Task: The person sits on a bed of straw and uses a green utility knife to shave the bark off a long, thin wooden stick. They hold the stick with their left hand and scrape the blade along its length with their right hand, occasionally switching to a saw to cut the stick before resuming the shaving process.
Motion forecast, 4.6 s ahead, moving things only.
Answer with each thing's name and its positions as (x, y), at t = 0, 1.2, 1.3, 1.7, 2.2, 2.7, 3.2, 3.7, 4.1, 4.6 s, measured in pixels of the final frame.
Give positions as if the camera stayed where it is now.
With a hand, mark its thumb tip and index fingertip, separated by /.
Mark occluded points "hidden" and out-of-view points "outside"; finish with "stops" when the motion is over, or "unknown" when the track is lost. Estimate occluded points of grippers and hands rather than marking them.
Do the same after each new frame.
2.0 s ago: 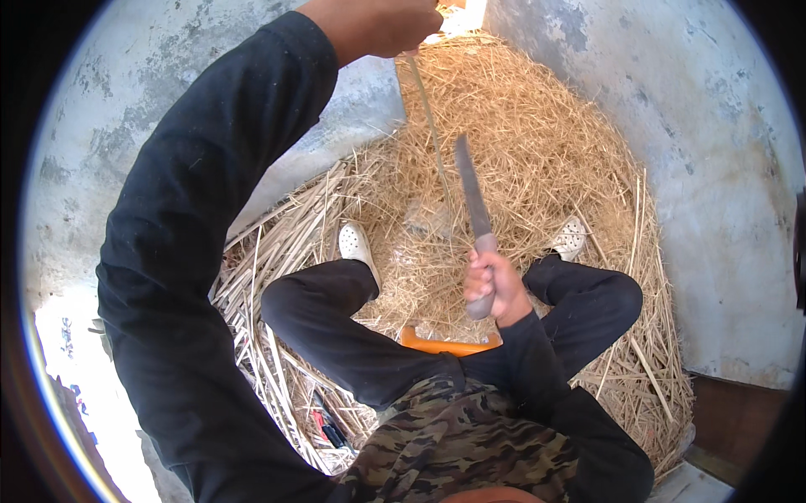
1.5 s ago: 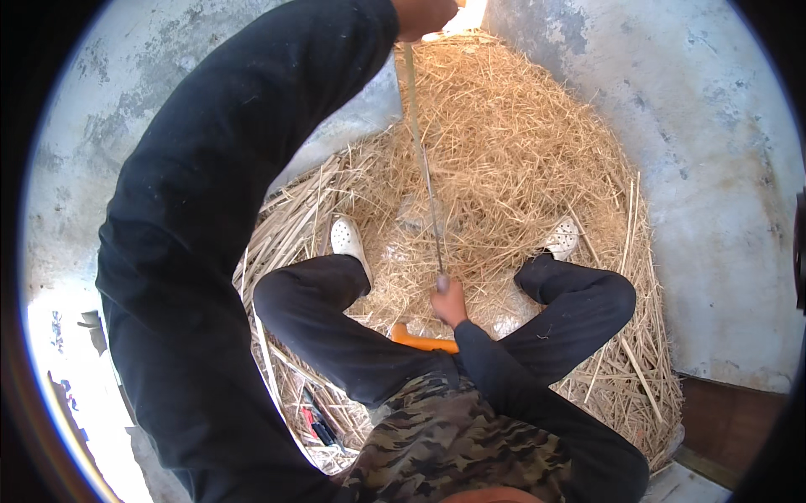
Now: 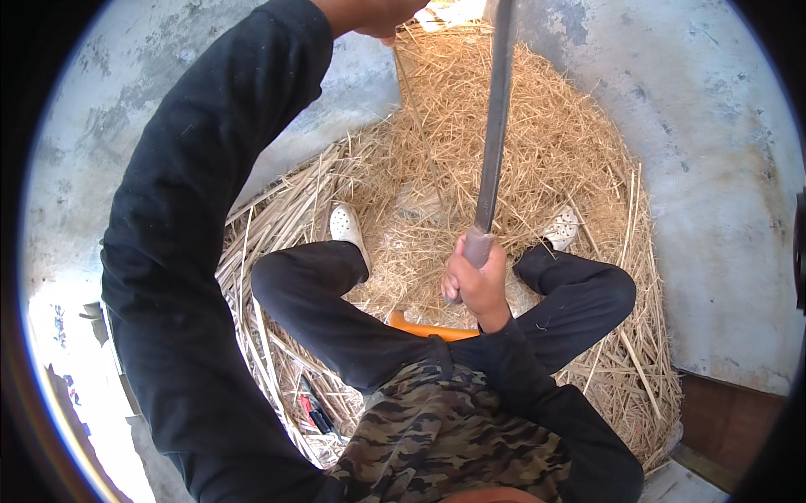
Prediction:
long thin wooden stick: (395, 53) (432, 44) (430, 45) (392, 66) (366, 89) (393, 86) (391, 90) (387, 86) (392, 82) (422, 79)
machete with gray handle: (492, 151) (490, 156) (483, 155) (457, 223) (461, 215) (441, 209) (432, 214) (457, 214) (473, 171) (462, 216)
left hand: (384, 24)/(381, 13) (427, 7)/(418, 8) (421, 5)/(411, 7) (384, 45)/(392, 33) (400, 129)/(397, 126) (421, 125)/(418, 126) (422, 126)/(415, 131) (414, 126)/(414, 125) (416, 118)/(417, 118) (450, 109)/(446, 112)
right hand: (450, 258)/(457, 256) (454, 252)/(460, 254) (434, 251)/(440, 252) (447, 281)/(451, 284) (447, 283)/(451, 284) (426, 269)/(429, 270) (422, 263)/(425, 267) (444, 268)/(445, 266) (450, 263)/(458, 264) (448, 275)/(452, 275)

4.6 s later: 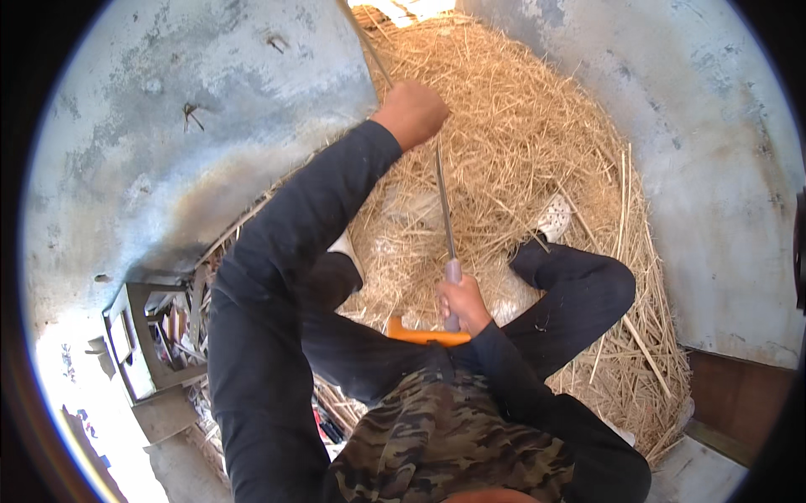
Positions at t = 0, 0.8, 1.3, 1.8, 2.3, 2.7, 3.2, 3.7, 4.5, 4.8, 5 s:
long thin wooden stick: (389, 83) (380, 66) (357, 78) (360, 84) (379, 77) (369, 71) (340, 76) (314, 85) (334, 88) (318, 97) (316, 90)
machete with gray handle: (447, 220) (475, 161) (442, 234) (440, 238) (418, 247) (431, 183) (427, 205) (438, 254) (443, 174) (449, 159) (407, 227)
left hand: (422, 112)/(419, 115) (404, 104)/(404, 108) (388, 114)/(391, 111) (387, 116)/(390, 116) (394, 117)/(394, 119) (389, 108)/(393, 108) (364, 113)/(368, 112) (344, 127)/(346, 119) (366, 123)/(356, 128) (351, 125)/(343, 130) (356, 120)/(347, 125)
right hand: (438, 281)/(442, 281) (446, 265)/(453, 259) (429, 285)/(434, 287) (441, 284)/(444, 288) (421, 296)/(423, 296) (410, 277)/(413, 273) (419, 266)/(421, 274) (437, 278)/(440, 282) (425, 267)/(431, 259) (429, 267)/(437, 259) (407, 284)/(412, 286)

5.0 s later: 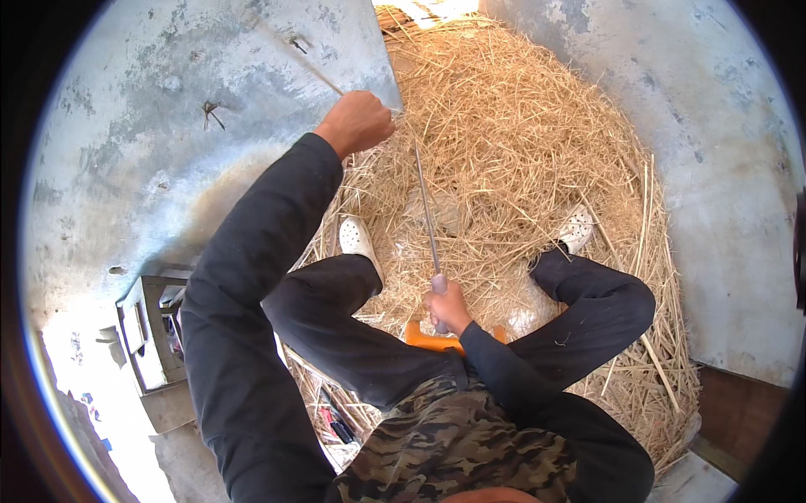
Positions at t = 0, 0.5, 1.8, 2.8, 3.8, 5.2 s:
long thin wooden stick: (340, 92) (368, 83) (323, 105) (295, 131) (313, 106) (458, 195)
machete with gray handle: (429, 233) (440, 243) (437, 223) (430, 247) (443, 262) (599, 399)
left hand: (381, 124)/(372, 128) (400, 118)/(388, 125) (365, 131)/(355, 136) (355, 148)/(346, 155) (354, 137)/(349, 140) (421, 299)/(421, 292)
right hand: (428, 290)/(433, 292) (435, 280)/(437, 282) (428, 276)/(432, 278) (410, 277)/(413, 278) (424, 280)/(424, 277) (556, 410)/(565, 410)

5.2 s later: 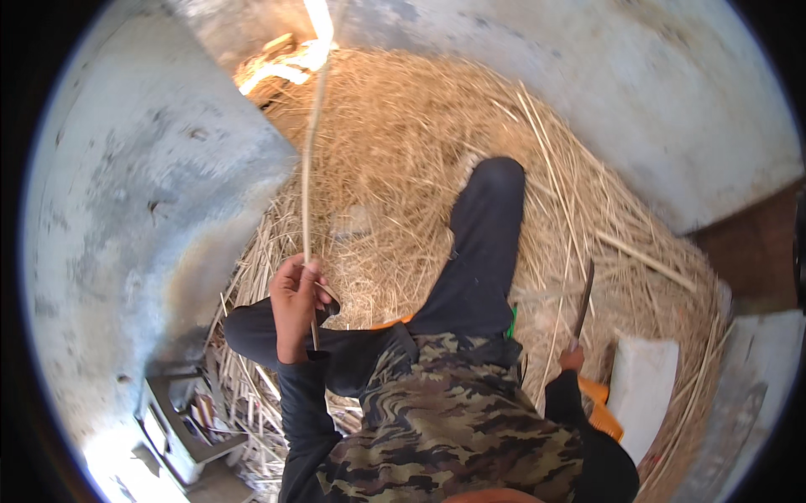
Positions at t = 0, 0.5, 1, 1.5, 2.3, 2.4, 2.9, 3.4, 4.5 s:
long thin wooden stick: (307, 176) (346, 182) (353, 188) (349, 197) (306, 186) (303, 182) (314, 189) (313, 202) (315, 202)
machete with gray handle: (583, 308) (570, 320) (570, 320) (570, 320) (570, 320) (570, 320) (570, 320) (570, 320) hidden
green utility knife: (513, 321) (515, 324) (519, 327) (522, 331) (325, 146) (324, 154) (336, 187) (334, 156) (362, 92)
left hand: (315, 261)/(318, 259) (343, 253)/(351, 255) (358, 246)/(361, 231) (348, 244)/(352, 228) (311, 220)/(321, 208) (309, 216)/(318, 205) (316, 227)/(319, 216) (322, 242)/(324, 229) (318, 272)/(333, 263)
right hand: (565, 350)/(576, 346) (502, 325)/(517, 322) (494, 319)/(508, 315) (514, 332)/(524, 329) (316, 164)/(337, 144) (318, 172)/(344, 149) (324, 196)/(359, 178) (325, 166)/(357, 150) (345, 92)/(361, 115)

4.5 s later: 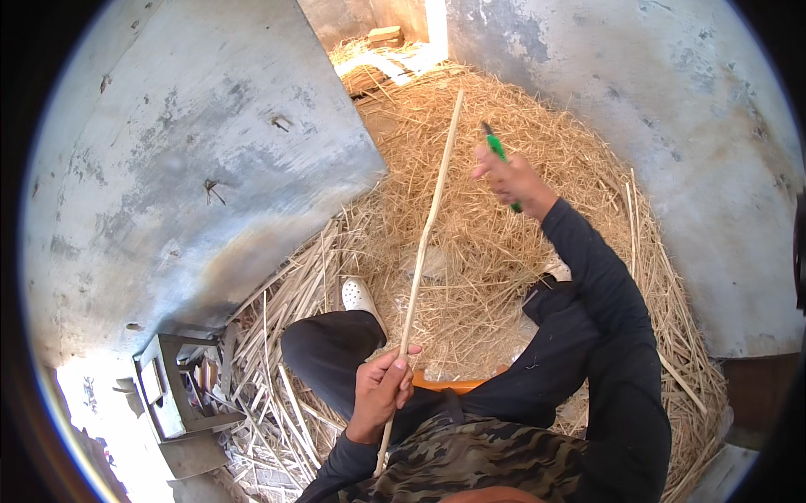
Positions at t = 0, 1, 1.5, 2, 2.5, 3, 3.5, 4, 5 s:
long thin wooden stick: (417, 277) (423, 269) (421, 277) (453, 292) (401, 267) (419, 271) (414, 274) (412, 281) (427, 290)
green utility knife: (500, 156) (457, 227) (464, 206) (499, 152) (478, 198) (454, 205) (442, 248) (441, 249) (470, 179)
left hand: (403, 359)/(419, 349) (422, 290)/(433, 273) (415, 307)/(432, 291) (439, 319)/(455, 305) (403, 309)/(413, 287) (421, 311)/(425, 286) (418, 320)/(421, 293) (418, 319)/(421, 292) (424, 342)/(432, 320)
right hand: (482, 149)/(488, 179) (437, 246)/(478, 230) (448, 219)/(486, 217) (464, 172)/(501, 189) (446, 221)/(490, 219) (430, 231)/(477, 219) (425, 256)/(467, 242) (425, 253)/(468, 240) (453, 182)/(487, 184)

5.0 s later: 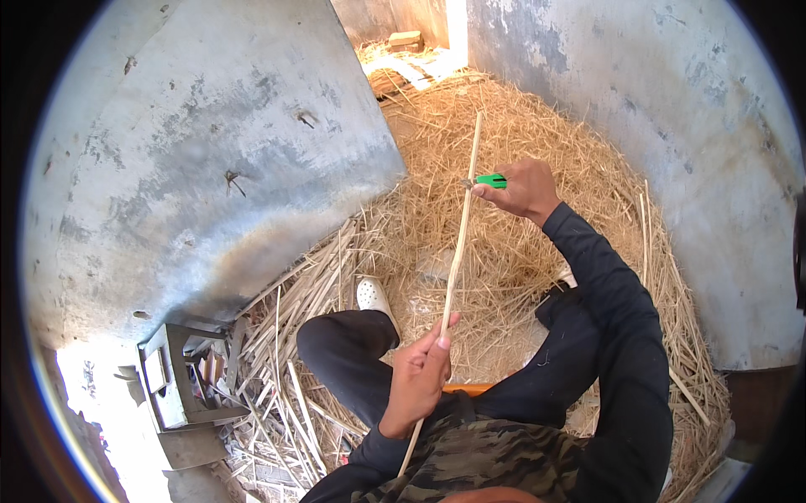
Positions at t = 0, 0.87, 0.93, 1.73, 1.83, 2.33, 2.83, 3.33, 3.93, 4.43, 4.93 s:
long thin wooden stick: (451, 287) (429, 265) (428, 267) (436, 280) (441, 283) (460, 297) (427, 263) (439, 273) (431, 265) (446, 269) (454, 282)
green utility knife: (492, 181) (470, 229) (469, 227) (480, 182) (495, 154) (561, 136) (462, 219) (482, 176) (458, 247) (481, 197) (489, 181)
left hand: (448, 337)/(454, 317) (415, 307)/(438, 294) (415, 304)/(438, 291) (427, 328)/(446, 312) (432, 333)/(451, 318) (441, 355)/(459, 347) (423, 299)/(437, 282) (435, 328)/(447, 315) (417, 302)/(435, 278) (426, 317)/(445, 287) (432, 327)/(453, 298)
right hand: (477, 183)/(508, 187) (451, 260)/(495, 239) (450, 254)/(492, 233) (460, 189)/(495, 193) (475, 164)/(511, 175) (535, 123)/(563, 156) (444, 241)/(488, 223) (466, 179)/(503, 189) (445, 258)/(484, 241) (452, 234)/(489, 222) (456, 214)/(465, 206)

